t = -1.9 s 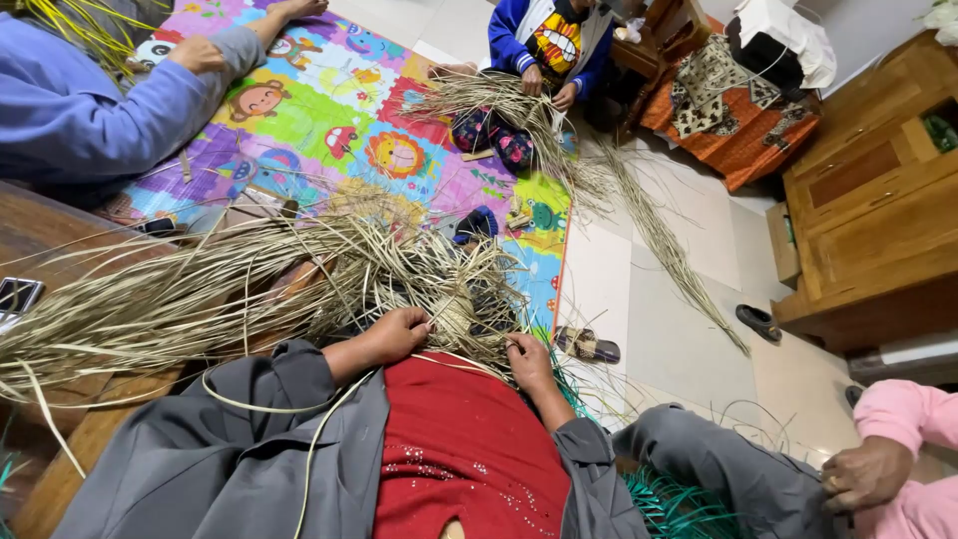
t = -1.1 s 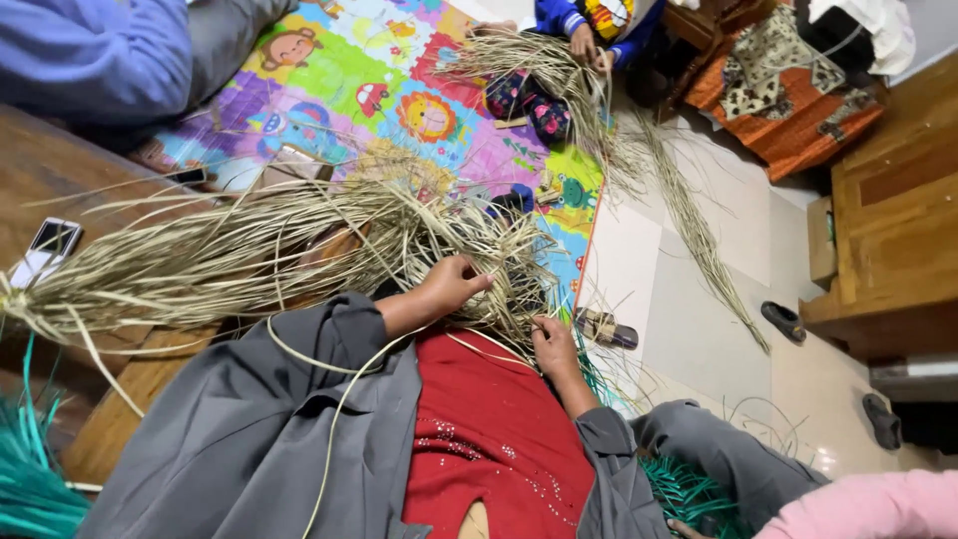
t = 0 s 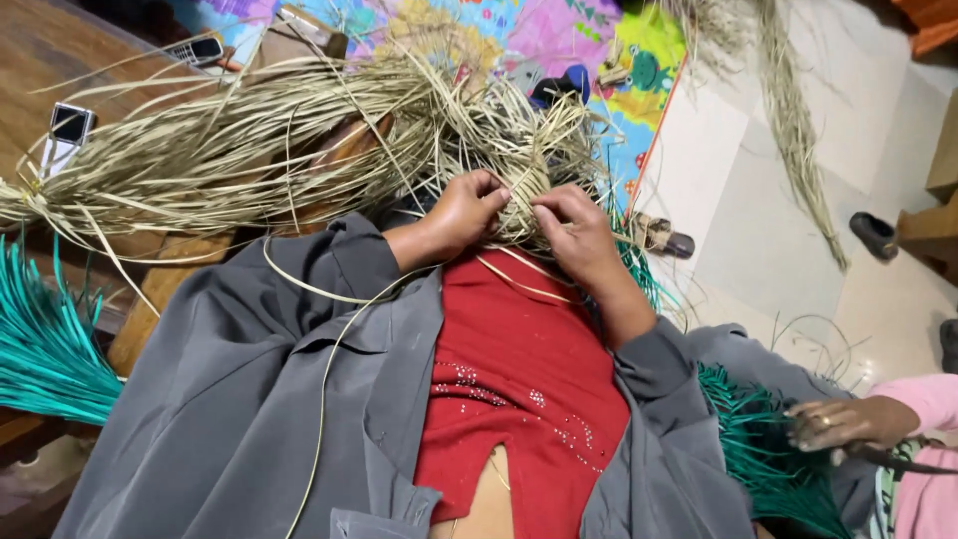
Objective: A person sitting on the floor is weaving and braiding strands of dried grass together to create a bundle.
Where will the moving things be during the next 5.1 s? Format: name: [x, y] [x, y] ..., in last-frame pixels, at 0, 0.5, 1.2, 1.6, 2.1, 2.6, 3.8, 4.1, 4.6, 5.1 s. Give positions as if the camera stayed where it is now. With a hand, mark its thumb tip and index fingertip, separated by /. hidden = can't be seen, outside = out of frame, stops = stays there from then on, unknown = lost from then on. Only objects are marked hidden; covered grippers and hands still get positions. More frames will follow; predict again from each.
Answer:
left hand: [508, 194]/[508, 199] [505, 201]/[508, 201] [507, 211]/[504, 219] [508, 205]/[505, 215] [503, 200]/[497, 212] [505, 206]/[505, 215] [502, 207]/[502, 212] [501, 205]/[498, 213] [500, 212]/[505, 215] [506, 214]/[506, 220]
right hand: [536, 208]/[530, 200] [529, 224]/[524, 223] [509, 207]/[503, 202] [512, 203]/[515, 202] [536, 192]/[538, 191] [512, 222]/[524, 228] [551, 181]/[542, 177] [537, 193]/[529, 191] [504, 203]/[495, 193] [519, 204]/[510, 195]

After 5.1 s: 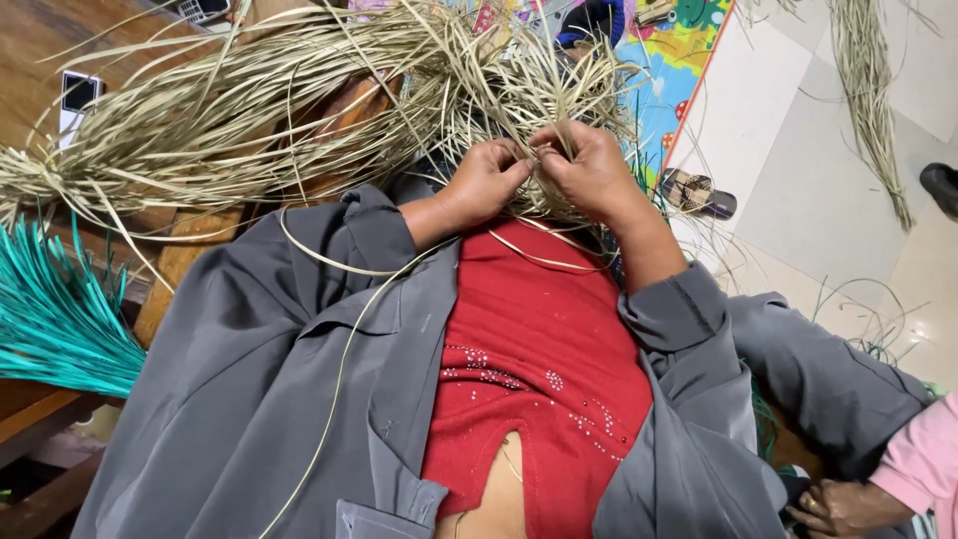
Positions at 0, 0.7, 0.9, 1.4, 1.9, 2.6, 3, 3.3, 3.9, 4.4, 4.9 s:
left hand: [529, 169]/[529, 176] [533, 164]/[541, 172] [525, 159]/[530, 165] [526, 157]/[526, 161] [530, 170]/[530, 173] [530, 171]/[535, 171] [532, 158]/[532, 163] [527, 155]/[527, 157] [527, 159]/[526, 166] [526, 160]/[519, 164] [530, 150]/[534, 156]
right hand: [543, 158]/[533, 148] [517, 167]/[531, 165] [536, 179]/[543, 175] [548, 179]/[546, 177] [543, 154]/[544, 162] [536, 162]/[529, 155] [542, 179]/[548, 173] [567, 151]/[566, 145] [543, 173]/[547, 165] [525, 141]/[515, 126] [524, 157]/[527, 144]

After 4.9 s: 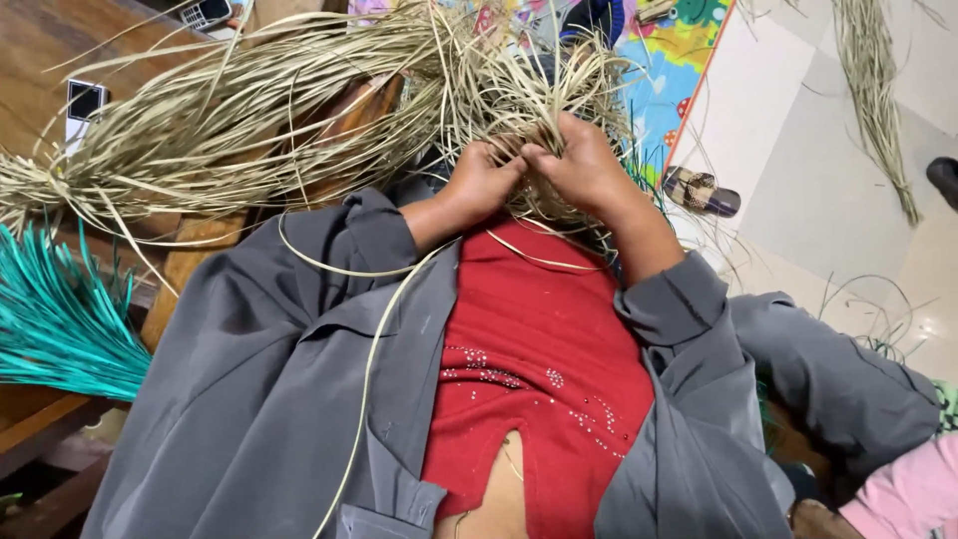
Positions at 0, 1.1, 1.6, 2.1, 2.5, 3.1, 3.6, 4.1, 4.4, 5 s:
right hand: [526, 159]/[529, 146] [537, 154]/[539, 157] [536, 158]/[540, 165] [530, 156]/[534, 157] [547, 165]/[542, 147] [550, 182]/[553, 175] [542, 180]/[557, 163] [552, 169]/[554, 169] [527, 157]/[528, 156] [860, 143]/[917, 102]

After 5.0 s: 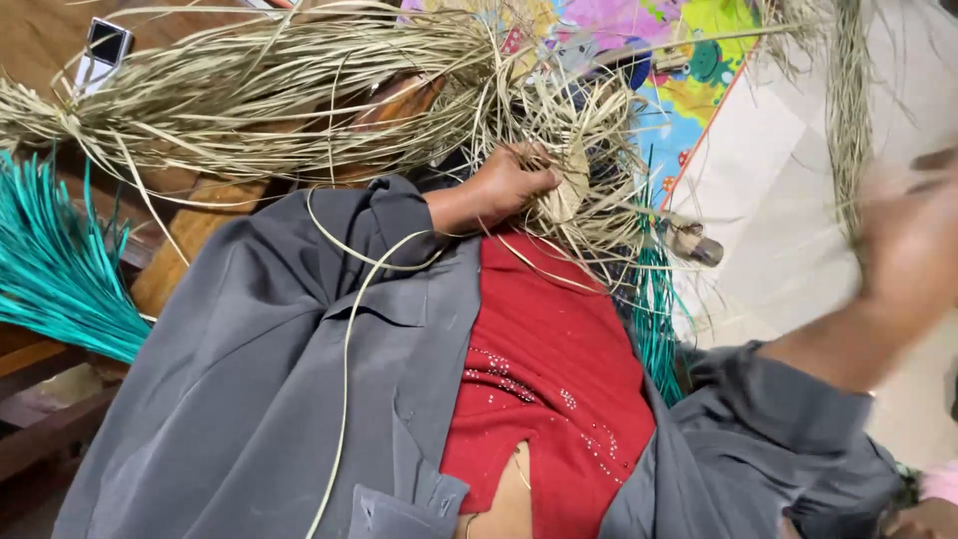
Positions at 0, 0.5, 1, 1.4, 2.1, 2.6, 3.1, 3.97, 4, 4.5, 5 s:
left hand: [559, 178]/[553, 171] [561, 174]/[550, 173] [547, 178]/[548, 175] [534, 152]/[536, 171] [440, 12]/[440, 21] [460, 77]/[465, 59] [544, 182]/[539, 185] [548, 184]/[546, 177] [548, 184]/[545, 176] [547, 200]/[536, 195] [536, 188]/[538, 185]
right hand: [850, 216]/[903, 188] [564, 213]/[572, 193] [674, 161]/[633, 100] [690, 157]/[580, 141] [566, 196]/[568, 183] [575, 184]/[575, 177] [578, 178]/[583, 164] [547, 193]/[555, 197] [548, 193]/[555, 197] [551, 201]/[556, 199] [609, 177]/[611, 180]

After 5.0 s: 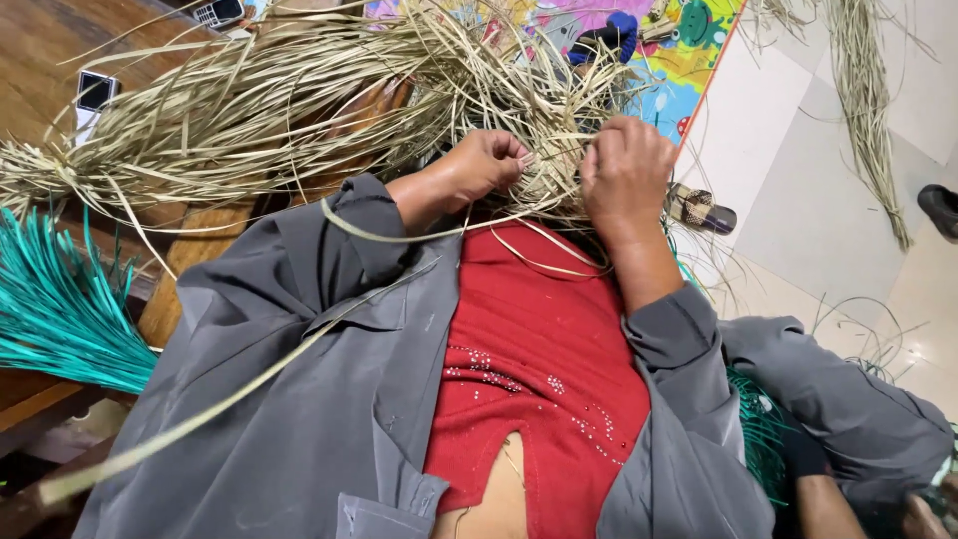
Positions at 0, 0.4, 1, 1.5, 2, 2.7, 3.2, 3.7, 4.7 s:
partly woven dried grass bundle: [554, 153] [555, 153] [559, 159] [530, 140] [534, 128] [531, 156] [539, 165] [550, 181] [535, 157]
left hand: [523, 167]/[525, 164] [524, 171]/[529, 167] [522, 158]/[529, 158] [513, 149]/[517, 152] [529, 153]/[526, 156] [523, 150]/[525, 154] [539, 178]/[539, 178] [553, 186]/[556, 180] [507, 177]/[503, 178]
right hand: [596, 147]/[598, 150] [803, 204]/[798, 208] [582, 160]/[602, 120] [547, 175]/[556, 134] [534, 179]/[540, 136] [544, 144]/[540, 117] [474, 178]/[483, 181] [403, 217]/[399, 218] [548, 158]/[540, 149]

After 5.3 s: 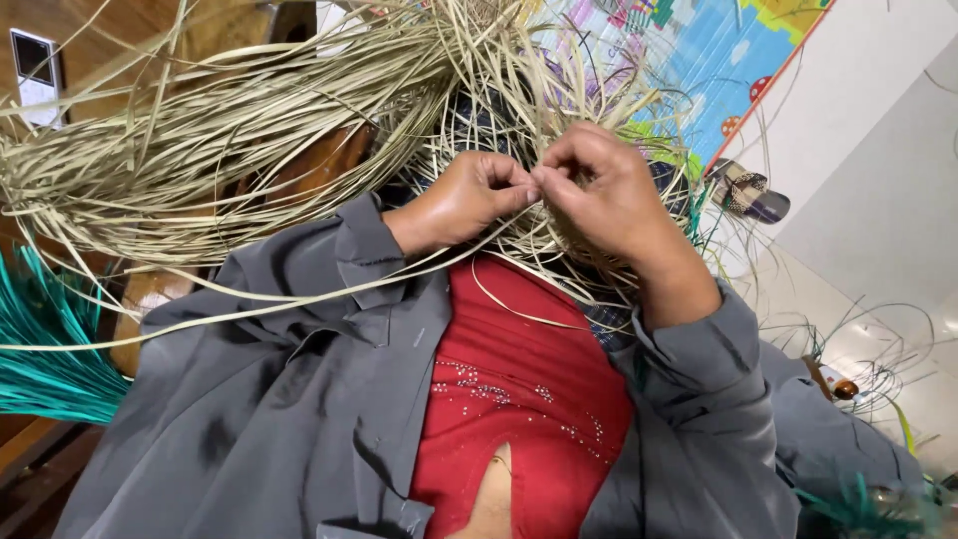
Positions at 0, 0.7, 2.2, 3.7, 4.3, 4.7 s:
partly woven dried grass bundle: [551, 174] [555, 177] [560, 166] [564, 161] [567, 160] [566, 171]
left hand: [530, 201]/[531, 198] [528, 192]/[531, 192] [539, 176]/[549, 171] [537, 201]/[542, 200] [538, 183]/[550, 179] [544, 170]/[546, 167]
right hand: [537, 176]/[543, 173] [563, 226]/[567, 227] [549, 235]/[567, 241] [519, 201]/[534, 192] [535, 171]/[549, 170] [560, 210]/[568, 221]

